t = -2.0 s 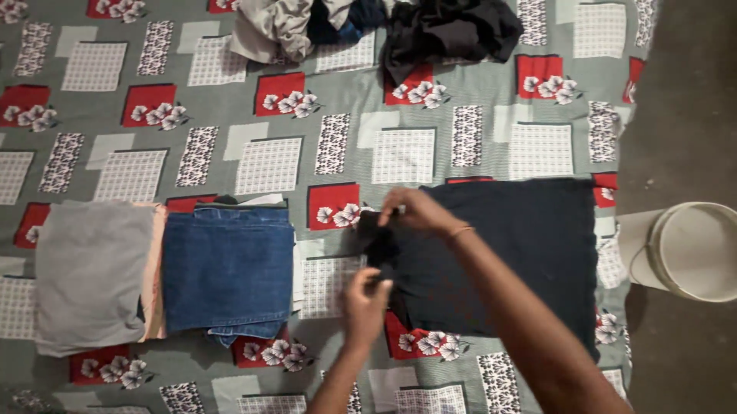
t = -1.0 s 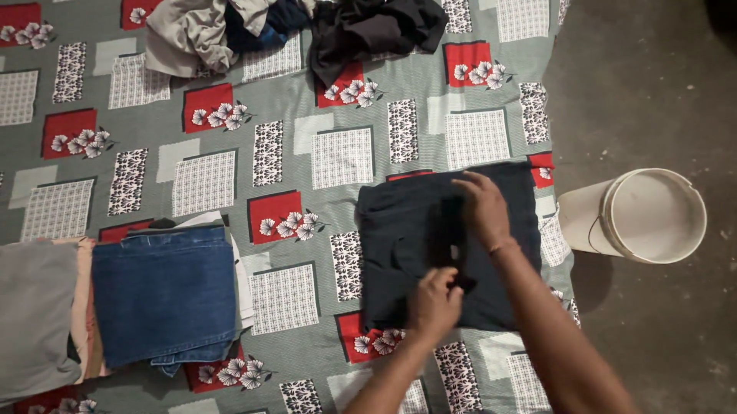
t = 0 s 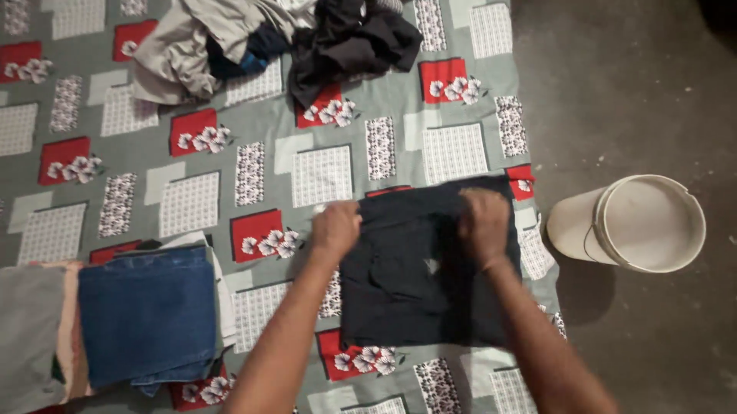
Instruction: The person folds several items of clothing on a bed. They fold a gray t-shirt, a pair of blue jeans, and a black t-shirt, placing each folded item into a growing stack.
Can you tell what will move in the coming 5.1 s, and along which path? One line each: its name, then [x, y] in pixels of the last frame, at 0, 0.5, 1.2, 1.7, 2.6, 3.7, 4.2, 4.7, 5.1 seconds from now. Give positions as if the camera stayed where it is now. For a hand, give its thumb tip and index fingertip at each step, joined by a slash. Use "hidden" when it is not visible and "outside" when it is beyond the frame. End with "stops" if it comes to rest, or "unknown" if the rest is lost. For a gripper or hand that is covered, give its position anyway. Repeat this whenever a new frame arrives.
black t-shirt: [428, 265] [434, 264] [432, 307] [435, 312] [428, 313] [478, 310] [473, 315] [476, 315] [467, 315]
left hand: [362, 218]/[356, 212] [362, 218]/[359, 208] [352, 344]/[358, 338] [410, 326]/[406, 284] [358, 310]/[328, 298] [458, 327]/[466, 300] [446, 364]/[457, 289] [451, 332]/[433, 275] [454, 321]/[446, 313]
right hand: [465, 216]/[463, 195] [495, 192]/[497, 186] [516, 352]/[515, 345] [415, 311]/[427, 278] [428, 315]/[455, 282] [506, 314]/[508, 299] [480, 308]/[505, 279] [515, 310]/[535, 287] [487, 318]/[484, 316]

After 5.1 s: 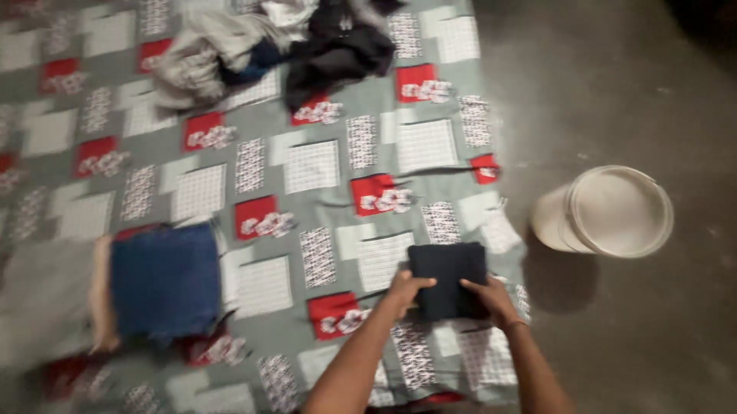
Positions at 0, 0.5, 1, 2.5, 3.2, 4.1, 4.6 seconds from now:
black t-shirt: [447, 279] [357, 306] [254, 356] [207, 278] [184, 173] [192, 180] [186, 170]
left hand: [433, 282]/[428, 278] [324, 332]/[328, 314] [219, 391]/[219, 367] [170, 293]/[165, 267] [155, 183]/[136, 161] [152, 192]/[149, 182] [154, 165]/[134, 167]
right hand: [464, 281]/[464, 282] [376, 306]/[375, 290] [260, 345]/[264, 336] [212, 273]/[215, 250] [197, 165]/[204, 158] [218, 151]/[224, 165] [219, 149]/[223, 163]

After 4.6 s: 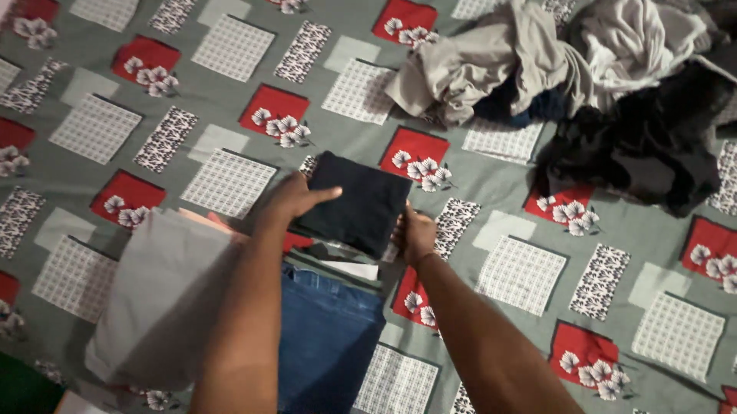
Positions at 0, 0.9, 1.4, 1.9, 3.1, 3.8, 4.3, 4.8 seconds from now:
black t-shirt: [355, 204] [342, 216] [342, 216] [342, 216] [342, 216] hidden hidden hidden
light gray polo shirt: [484, 63] [500, 67] [494, 182] outside outside outside outside outside
left hand: [336, 195]/[304, 177] [435, 130]/[428, 120] [502, 305]/[493, 298] outside outside unknown
right hand: [408, 203]/[406, 223] [410, 207]/[405, 225] [505, 246]/[495, 226] outside outside outside unknown

